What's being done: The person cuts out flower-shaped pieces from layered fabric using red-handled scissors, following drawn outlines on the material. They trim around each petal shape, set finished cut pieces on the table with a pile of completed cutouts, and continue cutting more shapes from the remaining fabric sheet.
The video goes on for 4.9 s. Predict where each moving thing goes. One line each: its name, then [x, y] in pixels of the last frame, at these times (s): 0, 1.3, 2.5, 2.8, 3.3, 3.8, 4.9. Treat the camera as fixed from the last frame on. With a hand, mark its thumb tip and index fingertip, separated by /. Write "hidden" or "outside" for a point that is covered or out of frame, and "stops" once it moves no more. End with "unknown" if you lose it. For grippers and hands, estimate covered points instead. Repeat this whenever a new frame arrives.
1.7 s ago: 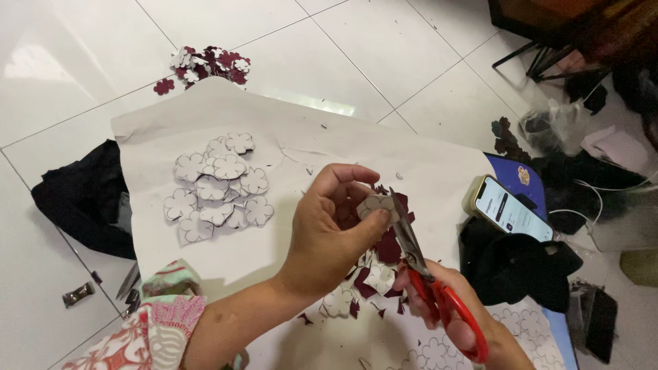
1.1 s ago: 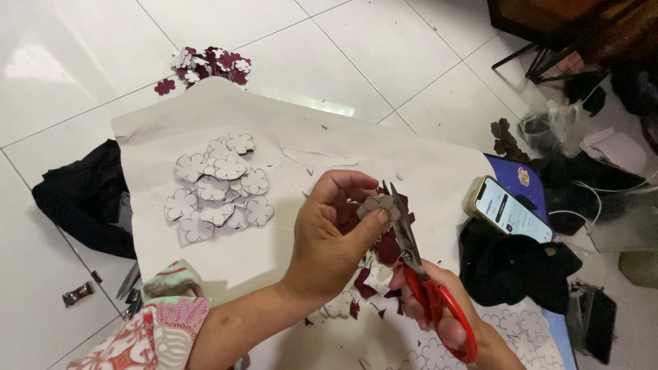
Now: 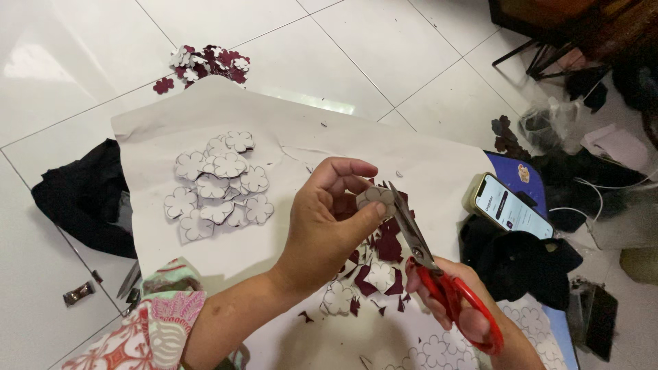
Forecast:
red-handled scissors: [432, 269] [434, 269] [437, 255] [444, 251] [428, 256] [417, 275] [417, 285]
small flower-shaped fabric piece: [375, 200] [375, 205] [400, 257] [397, 264] [373, 211] [384, 226] [387, 236]
left hand: [381, 207]/[374, 175] [379, 211]/[376, 182] [398, 258]/[402, 238] [394, 276]/[400, 254] [376, 214]/[375, 210] [389, 232]/[382, 219] [393, 245]/[385, 227]
right hand: [460, 282]/[416, 287] [490, 298]/[421, 287] [411, 283]/[413, 253] [409, 272]/[416, 250] [439, 288]/[401, 249] [442, 318]/[383, 255] [440, 322]/[411, 261]

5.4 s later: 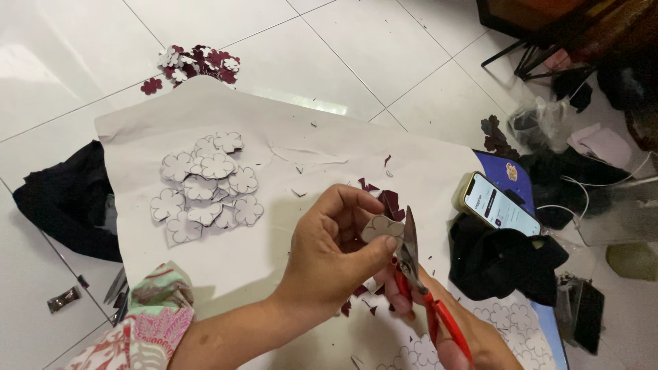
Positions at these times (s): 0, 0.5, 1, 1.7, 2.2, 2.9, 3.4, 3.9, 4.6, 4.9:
red-handled scissors: [418, 286] [417, 280] [436, 268] [426, 271] [432, 271] [431, 271] [432, 274] [434, 273] [443, 259] [426, 274]
small flower-shaped fabric piece: [383, 230] [381, 227] [358, 187] [361, 182] [362, 182] [364, 183] [365, 189] [367, 189] [375, 203] [385, 227]
left hand: [391, 241]/[379, 212] [390, 238]/[378, 209] [360, 195]/[362, 176] [371, 191]/[366, 169] [371, 191]/[370, 168] [373, 194]/[370, 166] [375, 199]/[373, 173] [376, 198]/[377, 171] [381, 210]/[372, 192] [394, 229]/[379, 219]
right hand: [458, 332]/[399, 266] [459, 318]/[390, 263] [478, 323]/[407, 261] [442, 312]/[412, 275] [471, 314]/[410, 277] [473, 321]/[416, 281] [469, 310]/[423, 287] [478, 311]/[422, 290] [481, 294]/[409, 259] [472, 326]/[396, 268]

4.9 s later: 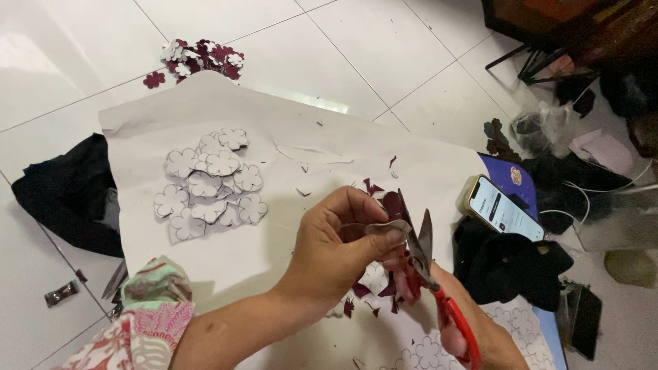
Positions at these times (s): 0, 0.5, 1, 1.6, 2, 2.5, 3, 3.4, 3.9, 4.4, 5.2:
red-handled scissors: [426, 277] [421, 282] [414, 279] [414, 280] [415, 279] [421, 272] [423, 266] [423, 264] [420, 266] stops
small flower-shaped fabric piece: [388, 229] [389, 234] [386, 233] [383, 234] [382, 236] [356, 201] [351, 172] [366, 173] [375, 172] [380, 176] [382, 175]
left hand: [397, 232]/[382, 222] [396, 241]/[383, 228] [393, 235]/[381, 226] [390, 243]/[383, 226] [390, 239]/[383, 226] [365, 205]/[363, 195] [357, 185]/[361, 166] [356, 178]/[361, 171] [359, 182]/[352, 167] [364, 186]/[366, 178] [366, 193]/[374, 175]
right hand: [471, 332]/[396, 271] [460, 329]/[386, 267] [415, 259]/[385, 285] [433, 279]/[377, 278] [416, 278]/[379, 280] [446, 289]/[384, 272] [424, 326]/[413, 263] [424, 309]/[409, 264] [437, 315]/[406, 268] [443, 314]/[403, 277] [440, 314]/[397, 279]

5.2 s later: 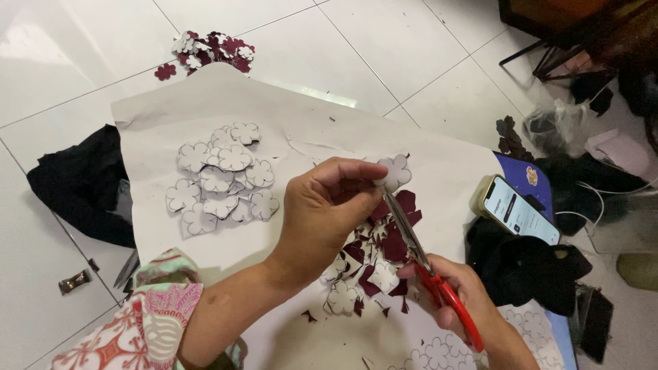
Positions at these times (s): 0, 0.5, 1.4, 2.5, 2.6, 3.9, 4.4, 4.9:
red-handled scissors: [426, 267] [424, 267] [422, 272] [422, 270] [422, 270] [428, 271] [418, 264] [450, 251]
small flower-shaped fabric piece: [394, 173] [393, 176] [392, 182] [387, 190] [386, 191] [381, 191] [372, 184] [337, 140]
left hand: [377, 190]/[385, 173] [375, 192]/[385, 175] [374, 197]/[383, 178] [369, 203]/[388, 180] [369, 203]/[388, 180] [376, 200]/[384, 184] [364, 186]/[364, 157] [333, 150]/[336, 126]
right hand: [450, 314]/[405, 276] [450, 314]/[402, 277] [451, 316]/[403, 288] [461, 304]/[409, 290] [459, 301]/[407, 291] [465, 296]/[422, 295] [413, 295]/[410, 281] [477, 300]/[419, 257]

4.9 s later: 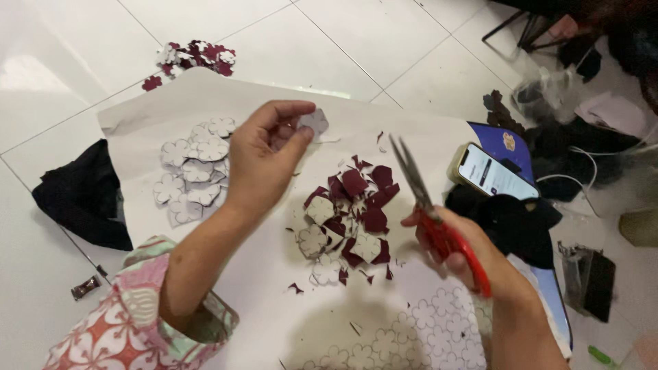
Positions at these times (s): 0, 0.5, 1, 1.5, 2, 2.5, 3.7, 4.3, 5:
red-handled scissors: [433, 218] outside [611, 367] [585, 346] outside outside outside outside outside
large white fabric sheet with flower outlines: [293, 221] [293, 221] [311, 219] [319, 226] [323, 233] [314, 236] [316, 245] stops
left hand: [310, 133]/[310, 110] [222, 162]/[209, 129] outside [318, 369]/[339, 359] outside outside outside outside outside
right hand: [457, 258]/[407, 229] outside/[602, 256] [568, 349]/[582, 343] [553, 338]/[575, 340] [566, 364]/[570, 362] outside outside outside outside

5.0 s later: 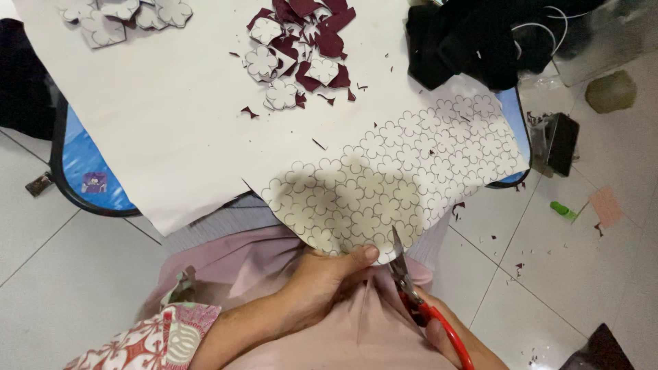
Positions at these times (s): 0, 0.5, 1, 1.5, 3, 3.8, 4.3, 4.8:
red-handled scissors: [415, 298] [414, 300] [414, 302] [419, 298] [417, 289] [407, 287] [403, 287] [405, 292]
left hand: [373, 249]/[373, 238] [373, 248]/[374, 247] [370, 250]/[372, 244] [368, 250]/[367, 238] [363, 253]/[361, 240] [362, 256]/[363, 246] [369, 255]/[371, 253] [357, 237]/[358, 216]
right hand: [428, 312]/[377, 269] [439, 318]/[378, 270] [428, 324]/[389, 287] [439, 323]/[401, 303] [445, 301]/[408, 294] [419, 282]/[367, 269] [430, 304]/[375, 282] [438, 318]/[379, 286]

